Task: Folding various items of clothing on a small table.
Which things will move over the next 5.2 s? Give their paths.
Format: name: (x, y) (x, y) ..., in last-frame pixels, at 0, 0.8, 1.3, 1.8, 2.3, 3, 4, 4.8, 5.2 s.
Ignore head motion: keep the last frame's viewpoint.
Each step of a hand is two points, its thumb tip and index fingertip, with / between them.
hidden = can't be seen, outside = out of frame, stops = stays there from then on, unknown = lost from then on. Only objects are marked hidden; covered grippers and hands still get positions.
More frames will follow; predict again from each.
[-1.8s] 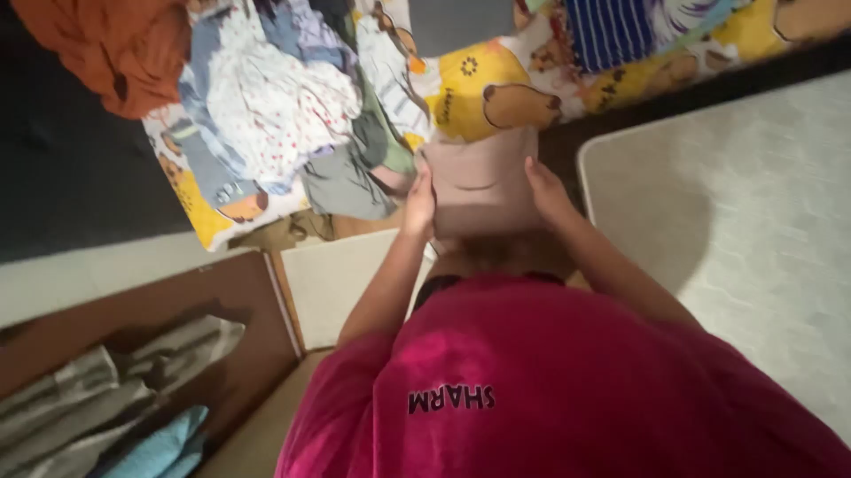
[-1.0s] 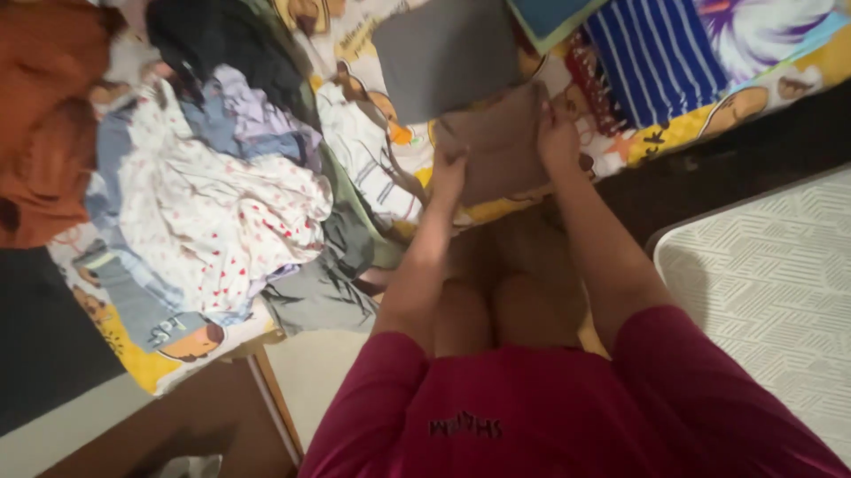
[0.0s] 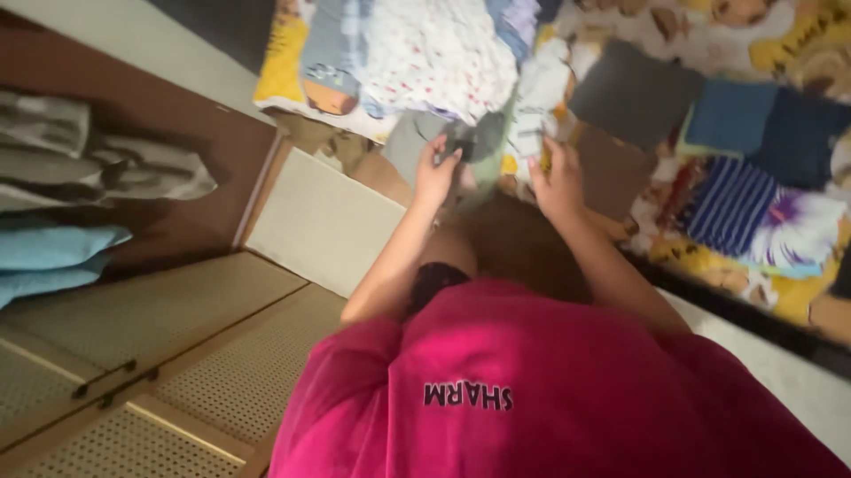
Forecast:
white shorts with red hearts: (432, 56) (448, 38) (423, 22) (438, 88) (724, 241) outside outside outside outside
left hand: (460, 151)/(446, 135) (410, 131)/(413, 126) (393, 109)/(400, 118) (440, 145)/(439, 133) (641, 194)/(638, 177) outside (772, 360)/outside (769, 341)/(785, 351) outside
right hand: (531, 154)/(549, 130) (436, 101)/(436, 87) (431, 89)/(427, 82) (507, 121)/(494, 128) (706, 222)/(695, 194) (797, 293)/(837, 293) outside (775, 410)/(822, 429) (820, 443)/(846, 442)

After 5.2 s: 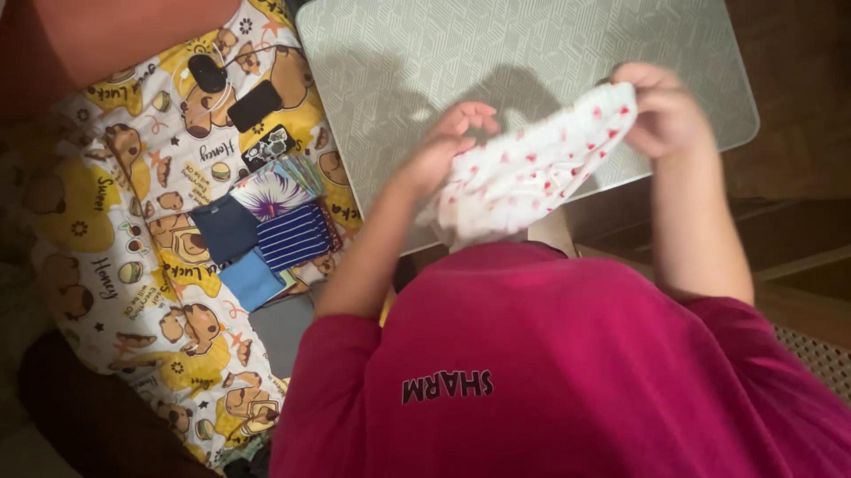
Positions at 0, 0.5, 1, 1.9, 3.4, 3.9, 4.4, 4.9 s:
white shorts with red hearts: (525, 170) (506, 196) (561, 110) (523, 178) (577, 139) (495, 131) (476, 141) (441, 152)
left hand: (477, 139)/(496, 119) (414, 168)/(423, 166) (466, 178)/(449, 170) (401, 162)/(391, 159) (340, 151)/(339, 143) (444, 107)/(454, 94) (467, 126)/(474, 102) (376, 142)/(388, 122)
right hand: (622, 108)/(612, 93) (609, 114)/(627, 108) outside (680, 86)/(664, 93) (772, 51)/(811, 39) (555, 73)/(546, 60) (504, 114)/(485, 88) (506, 140)/(502, 120)

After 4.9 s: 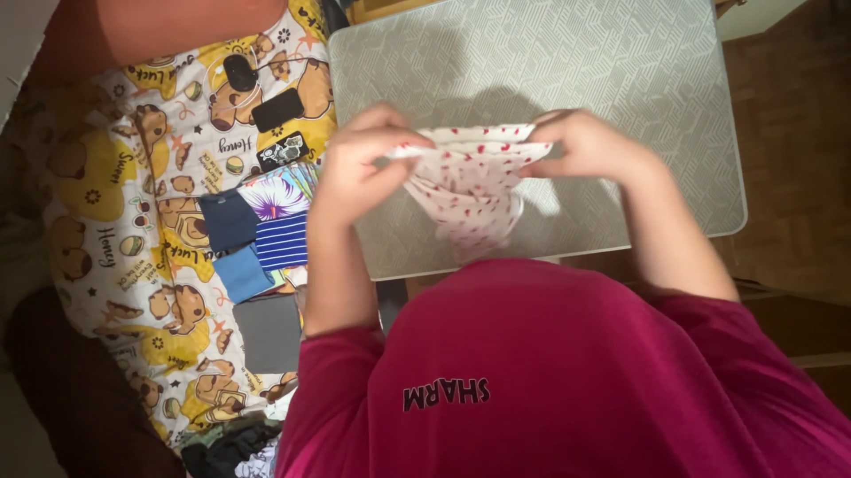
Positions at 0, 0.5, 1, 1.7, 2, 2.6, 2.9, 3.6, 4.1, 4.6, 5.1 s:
white shorts with red hearts: (468, 179) (492, 116) (516, 176) (498, 185) (507, 199) (493, 166) (489, 173) (492, 177) (487, 178) (489, 172) (489, 166)
left hand: (412, 160)/(427, 144) (389, 140)/(399, 123) (508, 168)/(492, 142) (430, 183)/(426, 168) (409, 162)/(416, 155) (432, 187)/(400, 153) (418, 207)/(399, 174) (416, 140)/(398, 136) (409, 136)/(389, 129) (422, 145)/(387, 131) (558, 230)/(564, 183)
right hand: (528, 177)/(526, 158) (571, 107)/(578, 93) (510, 159)/(496, 125) (616, 176)/(617, 165) (650, 133)/(645, 128) (560, 87)/(584, 56) (568, 76)/(574, 64) (571, 120)/(564, 107) (549, 183)/(545, 176) (553, 206)/(551, 182) (580, 130)/(585, 134)

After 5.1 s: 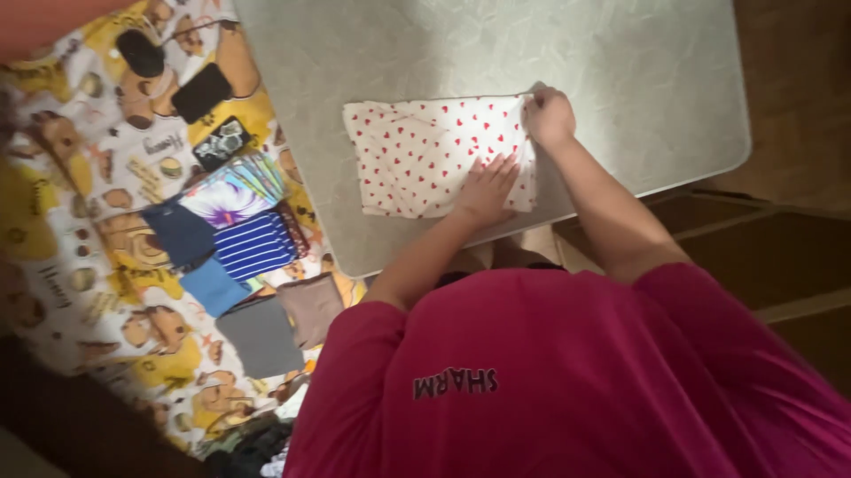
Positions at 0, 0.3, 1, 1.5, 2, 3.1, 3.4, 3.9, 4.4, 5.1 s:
white shorts with red hearts: (441, 154) (438, 166) (449, 133) (439, 137) (476, 141) (477, 142) (478, 143) (442, 129) (331, 218) (290, 418)
left hand: (521, 214)/(520, 163) (476, 195)/(459, 169) (388, 179)/(370, 177) (389, 183)/(374, 175) (509, 197)/(510, 180) (479, 138)/(461, 103) (493, 138)/(486, 101) (427, 112)/(431, 118) (312, 229)/(330, 210) (268, 450)/(270, 423)
right hand: (532, 101)/(538, 103) (509, 133)/(528, 98) (357, 111)/(358, 85) (349, 106)/(350, 87) (514, 84)/(508, 66) (495, 195)/(510, 147) (490, 160)/(510, 138) (421, 172)/(423, 142) (373, 269)/(372, 265) (308, 394)/(307, 393)

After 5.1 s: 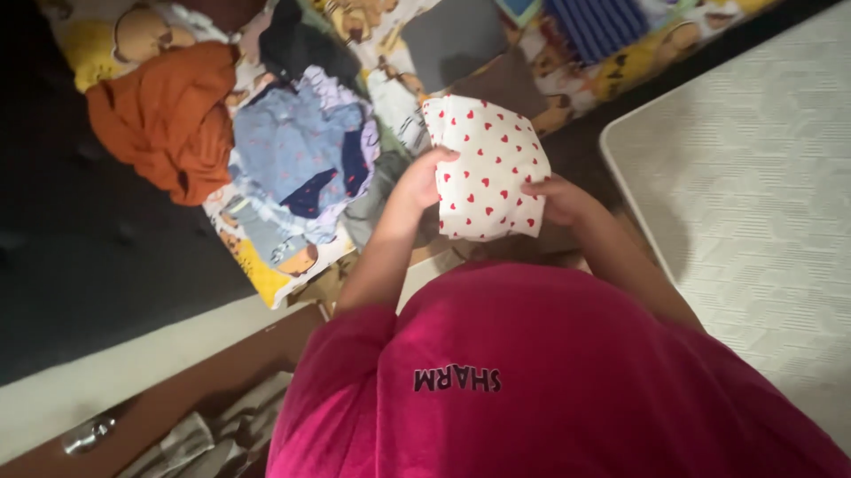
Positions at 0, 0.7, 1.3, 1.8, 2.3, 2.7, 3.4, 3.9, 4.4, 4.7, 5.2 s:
white shorts with red hearts: (487, 167) (339, 136) (386, 19) (399, 24) (416, 5) outside outside outside outside stops
left hand: (454, 155)/(473, 143) (380, 157)/(402, 154) (379, 79)/(415, 70) (365, 59)/(387, 50) (399, 36)/(399, 35) outside (369, 1)/(369, 8) outside outside outside outside
right hand: (526, 187)/(506, 172) (391, 192)/(369, 182) (476, 14)/(447, 24) (456, 5)/(457, 8) outside outside outside outside outside outside outside

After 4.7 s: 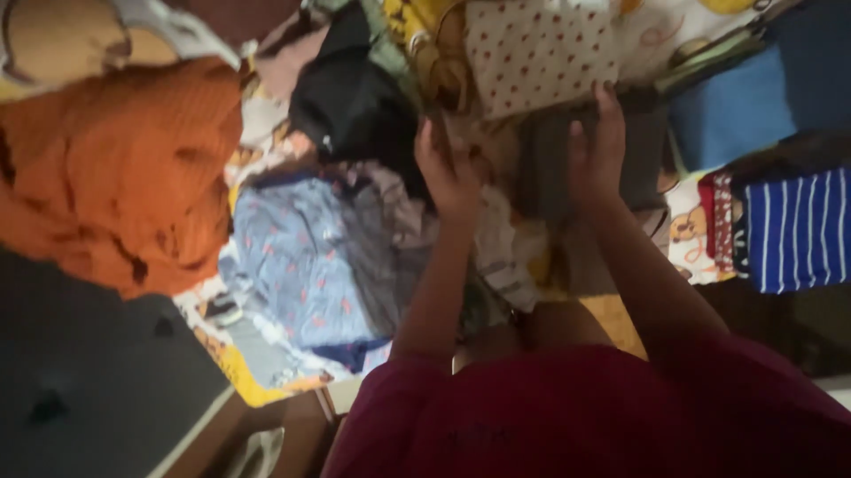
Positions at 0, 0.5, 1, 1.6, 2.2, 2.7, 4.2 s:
blue cherry-print shorts with navy trim: (316, 266) (316, 266) (316, 266) (502, 141) (551, 383) outside outside
left hand: (450, 146)/(426, 120) (462, 193)/(444, 173) (466, 236)/(458, 225) (441, 224)/(448, 203) (508, 434)/(572, 379) outside outside
right hand: (577, 125)/(598, 88) (605, 191)/(633, 157) (496, 224)/(513, 213) (495, 258)/(501, 255) (616, 374)/(606, 336) outside outside

